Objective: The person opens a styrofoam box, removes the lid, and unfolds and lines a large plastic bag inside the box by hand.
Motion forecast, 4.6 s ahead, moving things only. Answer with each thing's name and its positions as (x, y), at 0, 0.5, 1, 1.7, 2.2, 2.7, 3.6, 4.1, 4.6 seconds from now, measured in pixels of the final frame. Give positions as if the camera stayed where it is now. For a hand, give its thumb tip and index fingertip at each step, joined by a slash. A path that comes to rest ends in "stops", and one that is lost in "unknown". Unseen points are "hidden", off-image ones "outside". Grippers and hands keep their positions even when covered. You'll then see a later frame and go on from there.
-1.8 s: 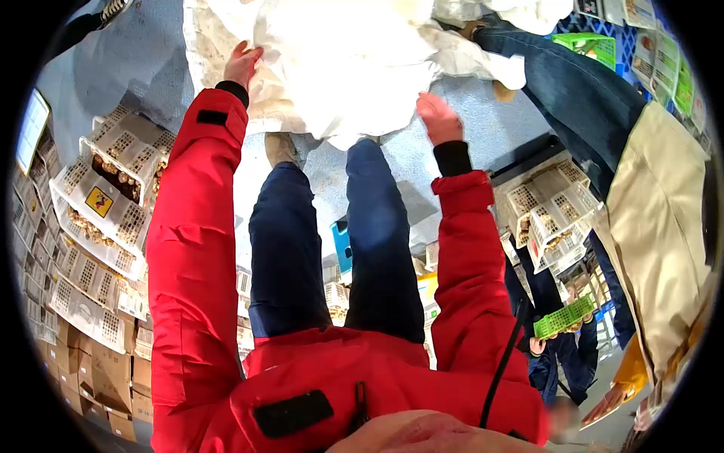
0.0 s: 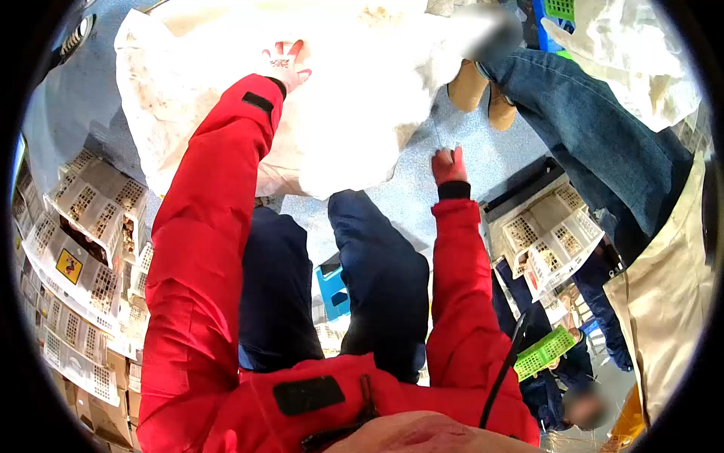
stained white liner sheet: (300, 96) (296, 92) (280, 98) (283, 77) (277, 76) (272, 89) (150, 139) hidden hidden
left hand: (307, 70)/(298, 42) (311, 62)/(296, 34) (345, 31)/(334, 10) (350, 45)/(327, 10) (353, 51)/(329, 11) (339, 47)/(318, 15) (258, 127)/(252, 117) (196, 223)/(199, 205) unknown
right hand: (457, 147)/(445, 153) (457, 149)/(455, 144) (437, 21)/(433, 17) (426, 16)/(425, 22) (424, 28)/(429, 26) (390, 18)/outside (307, 135)/(317, 118) (374, 103)/(365, 81) unknown

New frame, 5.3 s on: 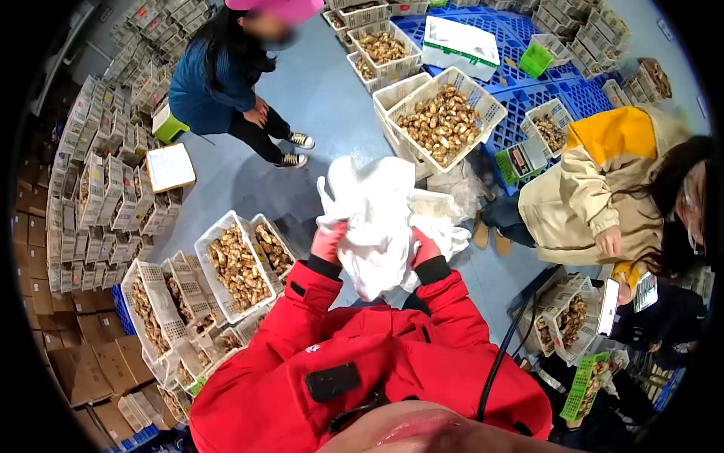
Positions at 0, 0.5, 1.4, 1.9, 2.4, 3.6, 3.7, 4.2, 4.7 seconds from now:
white plastic liner sheet: (371, 224) (376, 246) (381, 227) (421, 249) (427, 240) (416, 269) (418, 270) (426, 251) (407, 167)
left hand: (343, 225)/(344, 214) (326, 222)/(339, 220) (359, 224)/(375, 222) (382, 238)/(403, 255) (409, 238)/(410, 231) (364, 264)/(367, 262) (370, 268)/(372, 267) (382, 238)/(382, 238) (338, 159)/(342, 151)
right hand: (418, 231)/(407, 228) (442, 239)/(425, 238) (426, 242)/(415, 242) (464, 264)/(454, 266) (498, 255)/(480, 250) (478, 272)/(475, 267) (478, 275)/(476, 269) (490, 242)/(485, 239) (487, 177)/(478, 169)

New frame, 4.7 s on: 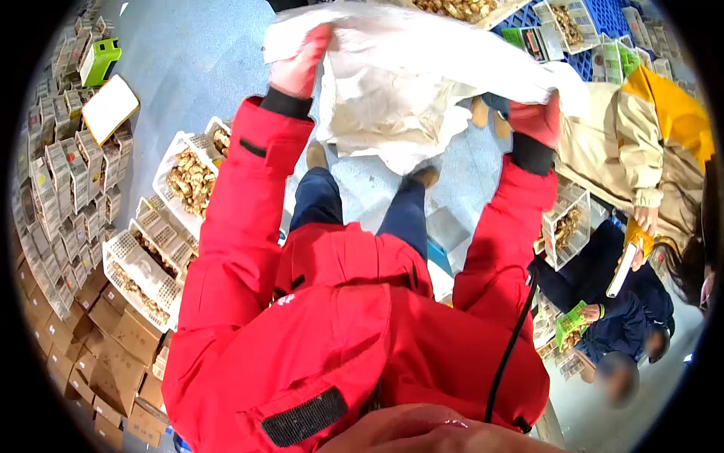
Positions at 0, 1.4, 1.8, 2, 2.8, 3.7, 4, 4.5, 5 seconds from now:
white plastic liner sheet: (424, 48) (373, 125) (381, 125) (378, 127) (376, 118) (377, 131) (382, 126) stops
left hand: (313, 44)/(319, 29) (361, 156)/(350, 160) (331, 122)/(329, 120) (327, 113)/(324, 108) (362, 124)/(360, 115) stops
right hand: (555, 97)/(540, 77) (413, 118)/(412, 120) (421, 107)/(419, 102) (426, 111)/(425, 112) (394, 84)/(400, 79) (375, 106)/(377, 99) (397, 101)/(401, 97) (414, 101)/(419, 104) (391, 104)/(391, 93)

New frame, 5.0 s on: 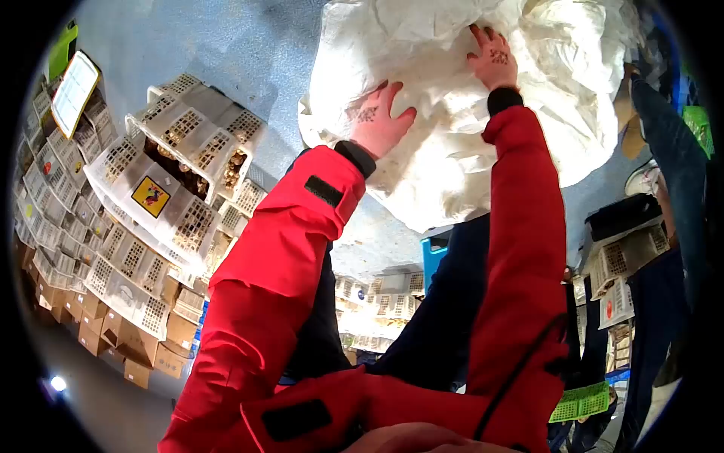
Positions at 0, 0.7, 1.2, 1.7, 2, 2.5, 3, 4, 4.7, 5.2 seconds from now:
white plastic liner sheet: (452, 96) (458, 84) (491, 77) (533, 68) stops
left hand: (409, 110)/(398, 88) (323, 134)/(295, 123) (337, 31)/(343, 18) (311, 269)/(323, 245) (316, 413)/(325, 395) (367, 401)/(377, 394) (287, 353)/(283, 347) (533, 393)/(532, 368) outside/(585, 443) outside
right hand: (475, 50)/(477, 27) (433, 77)/(427, 54) (528, 124)/(530, 110) (471, 323)/(468, 302) (543, 382)/(547, 369) (519, 398)/(523, 391) (494, 375)/(493, 371) (530, 389)/(529, 383) outside outside

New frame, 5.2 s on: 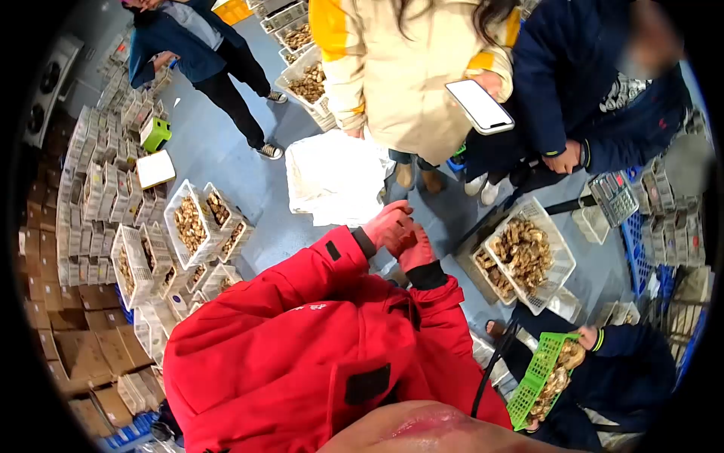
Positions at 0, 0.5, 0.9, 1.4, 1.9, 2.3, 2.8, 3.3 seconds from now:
left hand: (399, 218)/(407, 211) (330, 196)/(324, 218) (343, 197)/(333, 216) (403, 218)/(413, 228) (463, 227)/(465, 237) (506, 178)/(508, 191) (523, 165)/(525, 178) (528, 166)/(529, 177)
right hand: (418, 223)/(402, 218) (332, 220)/(326, 216) (341, 225)/(334, 217) (460, 254)/(454, 244) (523, 259)/(519, 254) (561, 247)/(558, 239) (595, 212)/(592, 204) (647, 189)/(646, 188)

